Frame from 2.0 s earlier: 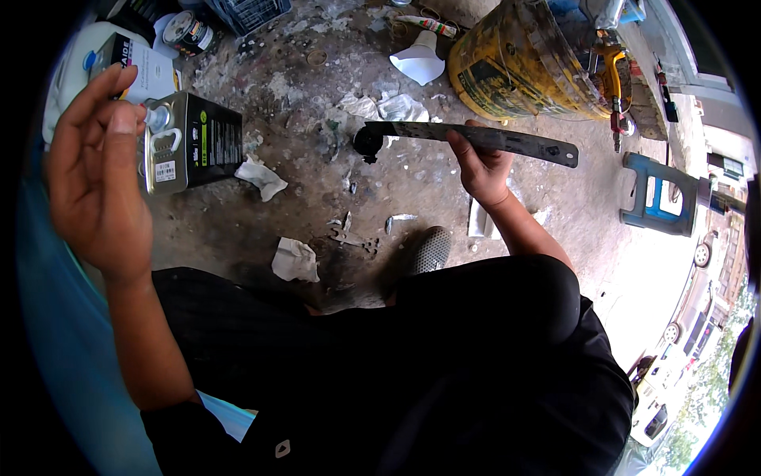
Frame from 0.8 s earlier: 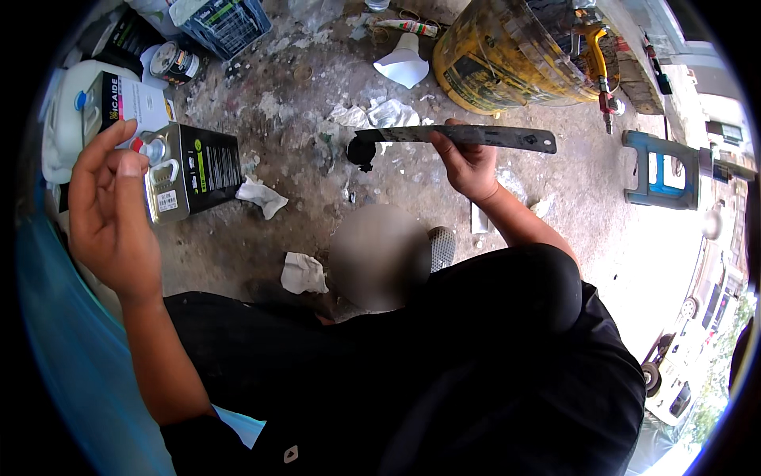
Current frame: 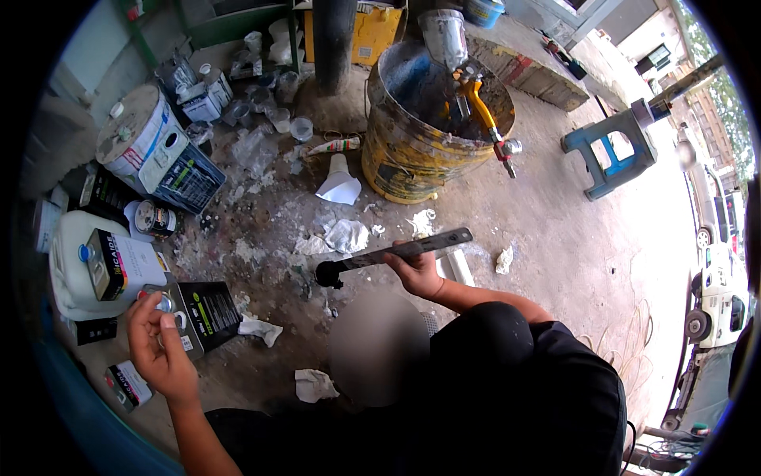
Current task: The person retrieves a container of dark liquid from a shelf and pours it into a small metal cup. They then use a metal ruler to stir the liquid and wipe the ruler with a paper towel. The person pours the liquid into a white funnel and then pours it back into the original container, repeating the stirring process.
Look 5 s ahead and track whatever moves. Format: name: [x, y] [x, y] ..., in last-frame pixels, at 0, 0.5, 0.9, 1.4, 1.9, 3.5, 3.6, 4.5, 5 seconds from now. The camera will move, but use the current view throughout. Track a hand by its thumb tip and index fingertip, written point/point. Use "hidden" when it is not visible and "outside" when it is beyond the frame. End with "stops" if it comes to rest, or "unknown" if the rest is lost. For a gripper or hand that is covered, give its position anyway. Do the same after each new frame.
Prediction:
metal ruler stirring stick: [402, 250] [402, 229] [486, 128] [408, 94] stops
paint spray gun with metal cup: [465, 81] [465, 81] [465, 81] [465, 81] [438, 74] [474, 289] [474, 289] [470, 276] [481, 282]
round gray spray gun lid: [440, 15] [440, 15] [440, 15] [440, 15] [440, 15] [455, 248] [456, 247] [443, 218] [283, 292]
left hand: [162, 318]/[156, 295] [163, 316]/[158, 295] [171, 310]/[166, 294] [191, 319]/[188, 307] [187, 324]/[183, 312] [473, 307]/[488, 236] [474, 304]/[489, 238] [471, 214]/[449, 197] [235, 253]/[286, 264]
right hand: [386, 256]/[389, 261] [398, 231]/[397, 227] [441, 127]/[438, 119] [422, 99]/[409, 90] [454, 85]/[461, 74] [488, 302]/[472, 289] [488, 303]/[471, 290] [476, 298]/[481, 277] [474, 304]/[483, 284]

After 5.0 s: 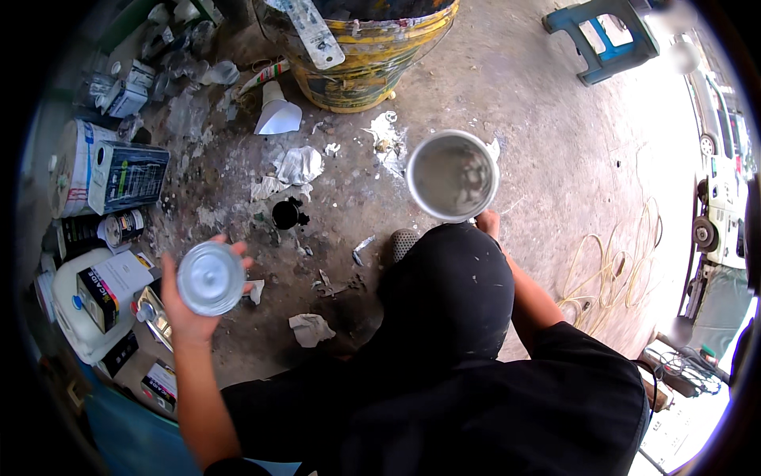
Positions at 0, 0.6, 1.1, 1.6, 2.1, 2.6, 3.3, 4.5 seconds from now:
paint spray gun with metal cup: [458, 190] [538, 30] outside outside outside outside hidden hidden
round gray spray gun lid: [210, 278] [161, 340] [165, 337] [170, 336] [160, 342] stops
left hand: [166, 250]/[220, 235] [144, 334]/[152, 322] [148, 329]/[150, 322] [155, 324]/[157, 319] [140, 323]/[150, 323] [252, 442]/[231, 425] outside unknown
right hand: [454, 217]/[462, 191] [558, 79]/[553, 58] outside outside outside outside outside unknown

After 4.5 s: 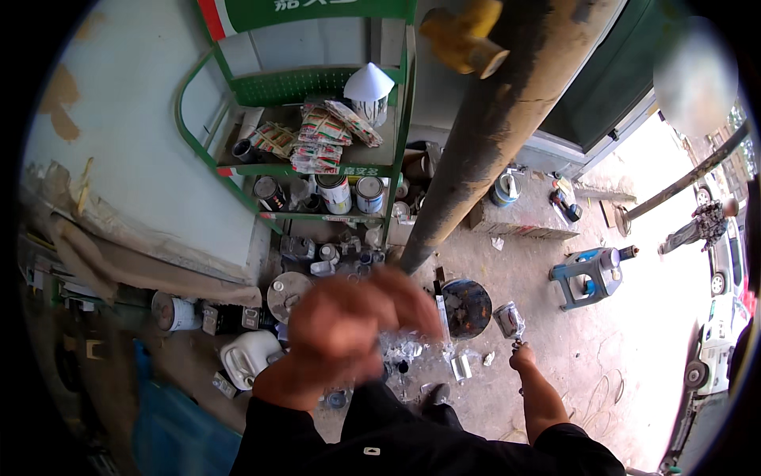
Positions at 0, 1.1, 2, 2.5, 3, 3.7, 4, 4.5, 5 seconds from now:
paint spray gun with metal cup: [515, 334] [500, 344] [503, 335] [516, 329] [529, 347] [500, 418] [474, 415] [457, 383] hidden
white paper strainer funnel: [369, 82] [370, 80] [359, 220] [483, 456] outside [485, 463] [451, 454] [439, 401] [452, 371]
left hand: [374, 325]/[384, 298] [369, 75]/[342, 54] [320, 212]/[331, 197] [443, 444]/[465, 420] outside/[501, 456] [465, 453]/[465, 454] [440, 446]/[439, 446] [433, 406]/[427, 414] [399, 380]/[388, 374]
right hand: [517, 354]/[522, 347] [498, 367]/[503, 361] [502, 358]/[510, 352] [519, 347]/[523, 342] [531, 373]/[531, 361] [506, 427]/[503, 416] [485, 422]/[477, 410] [465, 389]/[456, 381] [459, 370]/[454, 365]

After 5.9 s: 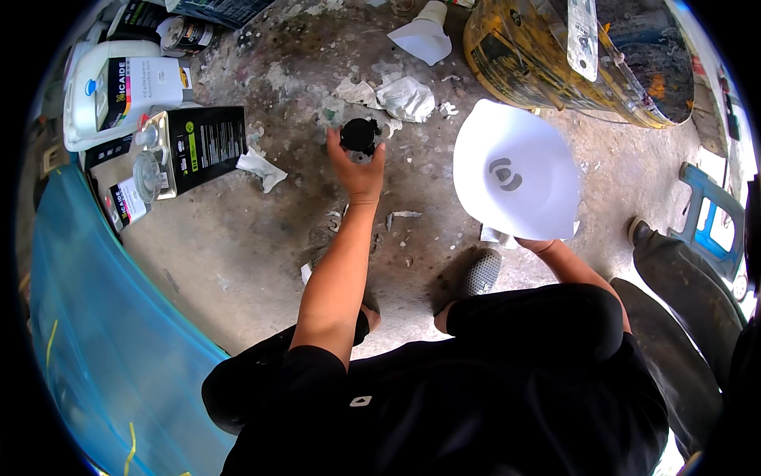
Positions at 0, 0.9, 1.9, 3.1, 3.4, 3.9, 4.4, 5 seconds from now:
paint spray gun with metal cup: hidden hidden [517, 215] [473, 189] [468, 190] [458, 188] [487, 195] [602, 213]
white paper strainer funnel: [515, 173] [515, 163] [465, 147] [402, 155] [392, 162] [386, 165] [427, 157] [642, 228]
small cup of black paint: [357, 137] [348, 134] [377, 192] [507, 276] [519, 278] [531, 278] [521, 282] [311, 125]
left hand: [383, 146]/[330, 129] [369, 140]/[313, 121] [389, 209]/[251, 105] [433, 267]/[541, 143] [439, 275]/[569, 159] [450, 283]/[576, 171] [448, 293]/[542, 94] [316, 149]/[279, 75]
right hand: [503, 217]/[501, 202] [504, 209]/[501, 196] [505, 213]/[499, 185] [487, 219]/[481, 186] [484, 219]/[479, 185] [478, 223]/[471, 184] [494, 223]/[492, 189] [583, 242]/[595, 188]

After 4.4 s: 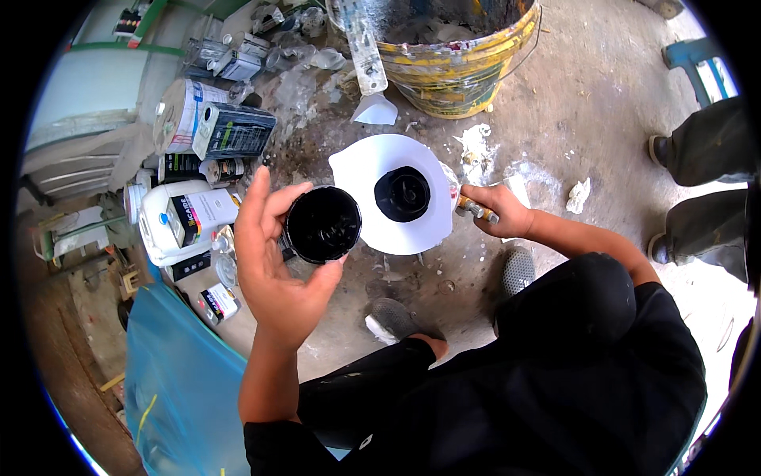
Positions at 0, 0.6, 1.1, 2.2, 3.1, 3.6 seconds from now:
paint spray gun with metal cup: [459, 199] [508, 158] [584, 94] [660, 51] [698, 52] hidden
round gray spray gun lid: [226, 269] [226, 269] [226, 269] [244, 305] [309, 313] [309, 313]
white paper strainer funnel: [397, 194] [542, 136] hidden hidden hidden hidden
small cup of black paint: [322, 224] [305, 204] [337, 219] [331, 227] stops
black metal can with green stripe: [228, 248] [228, 248] [228, 248] [228, 248] [251, 247] [245, 253]
left hand: [336, 253]/[263, 169] [317, 218]/[274, 185] [350, 223]/[316, 209] [259, 290]/[241, 310] [255, 251]/[228, 244] [257, 256]/[227, 248]
right hand: [480, 219]/[458, 192] [502, 188]/[485, 139] [616, 173]/[615, 142] [659, 113]/[661, 98] [671, 113]/[680, 101] [691, 120]/[699, 114]

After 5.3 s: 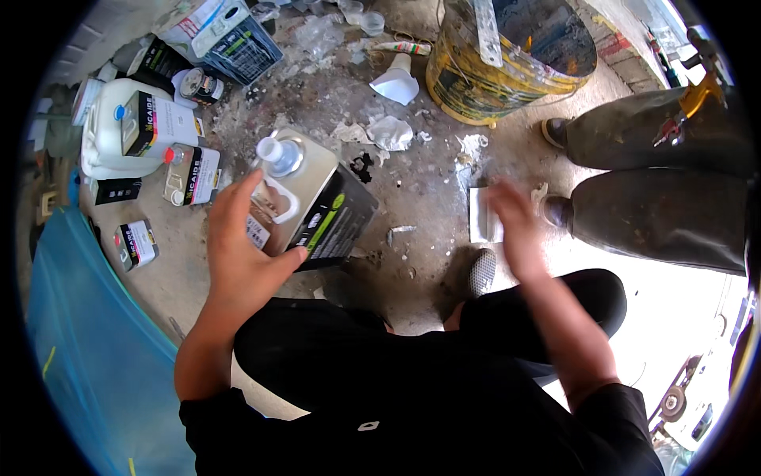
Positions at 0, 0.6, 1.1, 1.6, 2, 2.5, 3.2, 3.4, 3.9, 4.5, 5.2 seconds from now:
metal ruler stirring stick: [486, 24] [486, 24] [486, 24] [486, 24] [486, 24] [486, 24] [486, 24] [486, 24] [486, 24] [485, 12] [387, 57]
black metal can with green stripe: [309, 202] [356, 189] [383, 213] [394, 221] [393, 223] [394, 223] [388, 222] [367, 225] [235, 204] [219, 167] [218, 169]
left hand: [291, 251]/[261, 176] [314, 226]/[290, 165] [338, 233]/[315, 186] [343, 232]/[327, 197] [339, 230]/[330, 197] [339, 228]/[335, 198] [342, 239]/[323, 194] [323, 255]/[303, 201] [217, 239]/[188, 182] [213, 181]/[179, 164] [323, 198]/[297, 167]
right hand: [512, 198]/[521, 176] [417, 192]/[392, 195] [438, 204]/[416, 209] [453, 208]/[440, 219] [451, 210]/[449, 227] [451, 212]/[444, 226] [434, 227]/[422, 229] [419, 232]/[404, 234] [398, 206]/[404, 196] [500, 64]/[496, 37] [491, 46]/[489, 22]

